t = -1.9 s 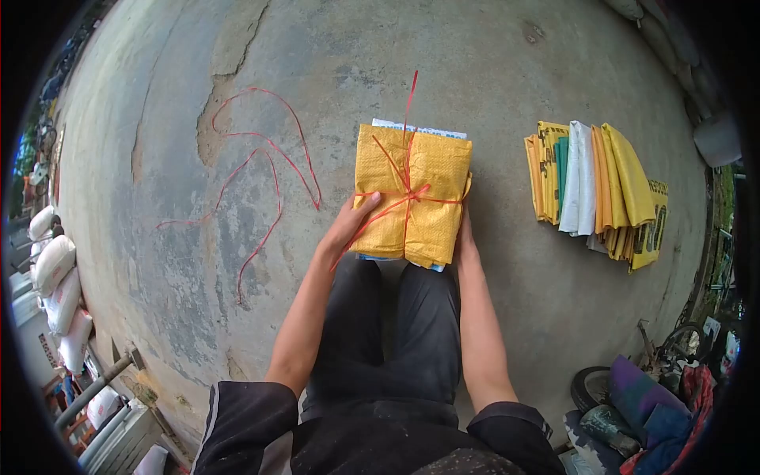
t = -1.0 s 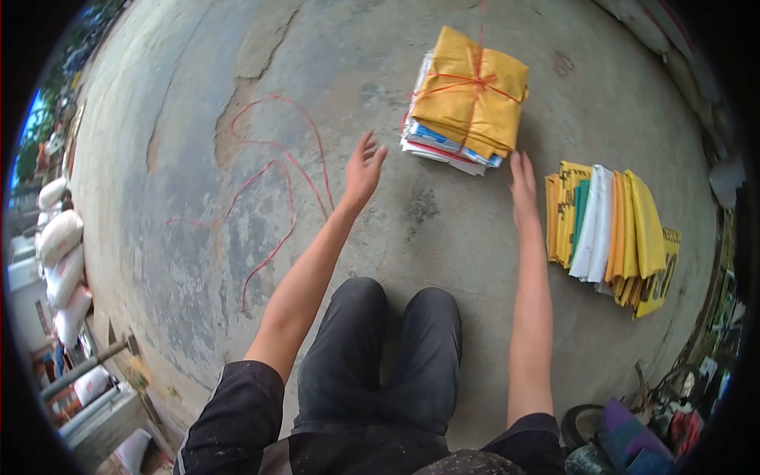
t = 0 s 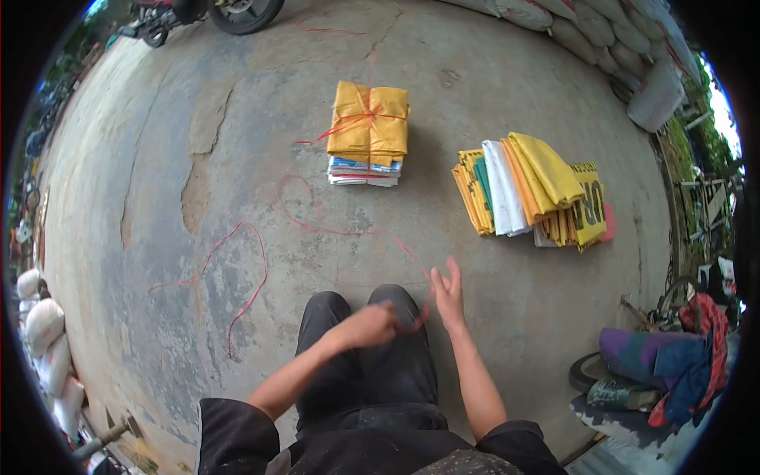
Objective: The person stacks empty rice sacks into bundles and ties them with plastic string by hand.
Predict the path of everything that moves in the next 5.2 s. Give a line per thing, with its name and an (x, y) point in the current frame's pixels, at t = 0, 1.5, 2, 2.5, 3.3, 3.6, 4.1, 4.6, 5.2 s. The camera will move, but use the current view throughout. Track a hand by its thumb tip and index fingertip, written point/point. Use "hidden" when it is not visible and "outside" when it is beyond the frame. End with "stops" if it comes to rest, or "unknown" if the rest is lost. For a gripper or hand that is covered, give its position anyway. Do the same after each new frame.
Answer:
stack of folded yellow, orange, white and green sacks: (519, 184) (501, 193) (497, 211) (488, 321) (486, 328) stops
red plastic string: (347, 232) (448, 301) (436, 311) (370, 286) (450, 369) (322, 284) (353, 222) (362, 253) (376, 273)
left hand: (391, 331)/(398, 328) (496, 197)/(464, 195) (482, 214)/(461, 208) (467, 328)/(449, 312) (520, 402)/(547, 340) (43, 263)/(87, 186) (172, 224)/(182, 228) (231, 246)/(232, 254) (360, 148)/(356, 165)
right hand: (435, 271)/(444, 261) (517, 185)/(528, 186) (514, 208)/(519, 208) unknown

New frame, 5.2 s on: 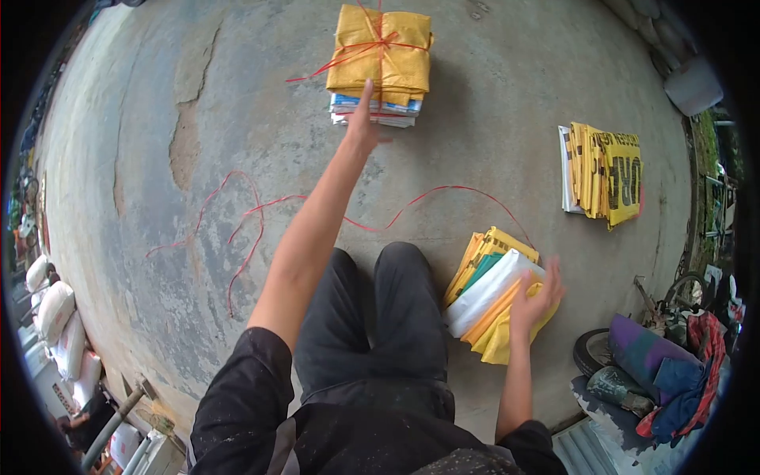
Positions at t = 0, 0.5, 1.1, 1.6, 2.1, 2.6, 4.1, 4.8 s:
stack of folded yellow, orange, white and green sacks: (499, 294) (498, 302) (500, 294) (489, 225) (404, 197) hidden (365, 185) (346, 178)
red plastic string: (386, 227) (386, 227) (386, 227) (386, 227) (386, 227) (309, 188) (266, 185) (242, 185)
left hand: (369, 83)/(365, 101) (417, 119)/(388, 120) (490, 284)/(457, 258) (460, 223)/(427, 206) (357, 187)/(353, 187) (321, 197)/(312, 202) (274, 169)/(255, 197) (274, 136)/(279, 139)
right hand: (529, 273)/(549, 261) (551, 321)/(541, 321) (543, 285)/(532, 281) (531, 212)/(514, 208) (426, 139)/(413, 140) unknown

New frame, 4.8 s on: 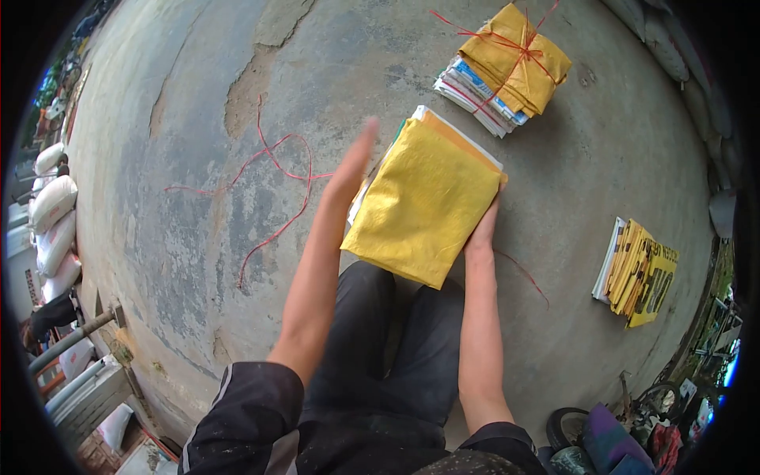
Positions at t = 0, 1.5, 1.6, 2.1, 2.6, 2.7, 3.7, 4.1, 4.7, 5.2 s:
stack of folded yellow, orange, white and green sacks: (424, 198) (420, 186) (424, 189) (430, 192) (430, 192) (430, 192) (431, 192) (426, 230) (455, 242) (462, 246)
red plastic string: (328, 176) (328, 176) (328, 176) (357, 171) (364, 128) (364, 124) (400, 143) (527, 195) (398, 197) (555, 253)
left hand: (372, 126)/(368, 128) (329, 209)/(367, 191) (332, 208)/(372, 198) (336, 164)/(338, 174) (360, 135)/(363, 140) (363, 133)/(363, 136) (379, 152)/(389, 151) (387, 199)/(400, 199) (395, 201)/(409, 201) (398, 231)/(406, 229)
right hand: (506, 186)/(479, 169) (434, 101)/(442, 112) (448, 97)/(456, 106) (489, 247)/(475, 257) (497, 245)/(489, 253) (495, 247)/(487, 254) (502, 202)/(500, 192) (513, 216)/(509, 210) (517, 215)/(504, 213) (524, 256)/(516, 255)

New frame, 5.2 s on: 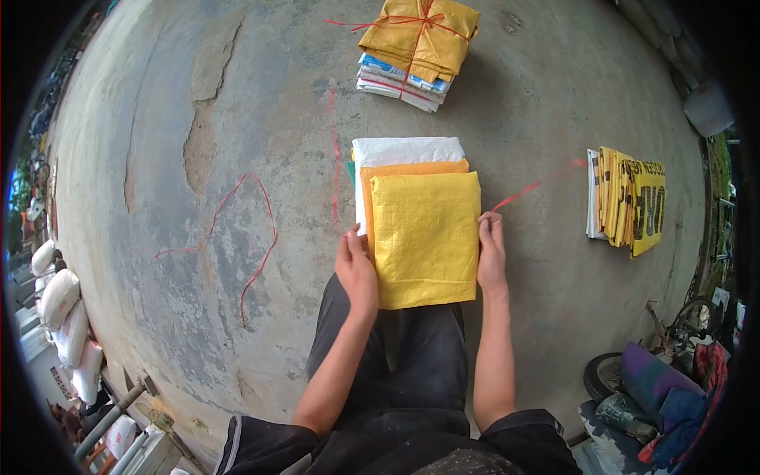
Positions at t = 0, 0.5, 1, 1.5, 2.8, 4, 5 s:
stack of folded yellow, orange, white and green sacks: (419, 229) (414, 199) (406, 201) (406, 201) (406, 201) (399, 198) (413, 205)
red plastic string: (499, 207) (466, 151) (440, 185) (437, 191) (430, 197) (406, 196) (414, 205)
left hand: (350, 233)/(362, 229) (343, 190)/(353, 186) (369, 212)/(368, 197) (429, 203)/(430, 196) (423, 197)/(422, 202) (350, 195)/(358, 200) (332, 194)/(340, 201)
right hand: (486, 219)/(479, 220) (474, 175)/(468, 177) (457, 199)/(456, 197) (444, 198)/(443, 191) (450, 211)/(454, 202) (460, 193)/(449, 196) (475, 173)/(477, 183)

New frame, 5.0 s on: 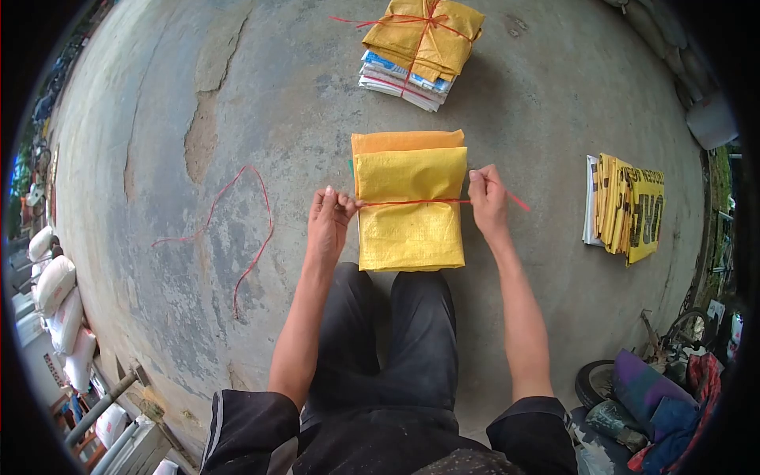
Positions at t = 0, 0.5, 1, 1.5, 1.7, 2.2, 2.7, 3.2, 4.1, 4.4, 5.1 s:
stack of folded yellow, orange, white and green sacks: (410, 202) (404, 205) (402, 207) (401, 207) (400, 205) (396, 206) (402, 206) (394, 207) (398, 205) stops
red plastic string: (411, 202) (405, 208) (405, 210) (412, 209) (389, 215) (414, 206) (400, 212) (389, 217) (407, 214) (414, 208) (415, 207)
left hand: (330, 188)/(338, 195) (347, 219)/(349, 215) (348, 229)/(360, 216) (398, 233)/(402, 206) (412, 221)/(411, 217) (400, 215)/(402, 212) (383, 205)/(382, 196) (381, 206)/(372, 194) (403, 223)/(401, 218) (409, 213)/(410, 206) (408, 212)/(412, 209)
right hand: (473, 173)/(475, 183) (478, 194)/(482, 196) (471, 215)/(468, 210) (448, 208)/(450, 205) (403, 226)/(405, 222) (455, 174)/(445, 173) (412, 211)/(411, 209) (398, 227)/(394, 222) (412, 218)/(411, 210) (419, 215)/(417, 205) (422, 212)/(422, 207)

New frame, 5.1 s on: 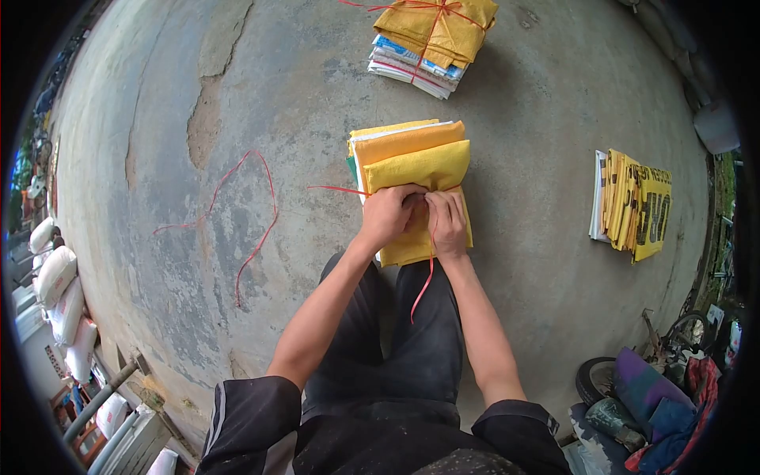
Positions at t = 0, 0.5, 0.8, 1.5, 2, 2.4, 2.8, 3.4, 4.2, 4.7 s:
stack of folded yellow, orange, white and green sacks: (411, 192) (410, 191) (410, 196) (411, 207) (414, 189) (556, 204) (572, 223) (386, 161) stops
red plastic string: (425, 195) (427, 191) (432, 195) (419, 205) (426, 191) (586, 223) (620, 260) (391, 145) (394, 158) (388, 160)
red plastic string: (254, 151) (254, 151) (254, 151) (254, 151) (236, 143) (320, 158) (369, 181) (326, 170) (246, 138) (329, 118)
left hand: (417, 199)/(421, 197) (412, 195)/(410, 189) (416, 194)/(418, 183) (269, 231)/(254, 229) (283, 188)/(282, 191) (382, 163)/(383, 166) (478, 237)/(478, 232) (281, 193)/(278, 186) (313, 143)/(304, 151) (379, 163)/(370, 156)
right hand: (432, 200)/(432, 194) (435, 232)/(434, 226) (425, 256)/(429, 239) (455, 256)/(445, 251) (445, 175)/(440, 182) (612, 190)/(604, 201) (645, 200)/(636, 221) (393, 148)/(396, 147) (491, 187)/(488, 191) (483, 185)/(483, 195)

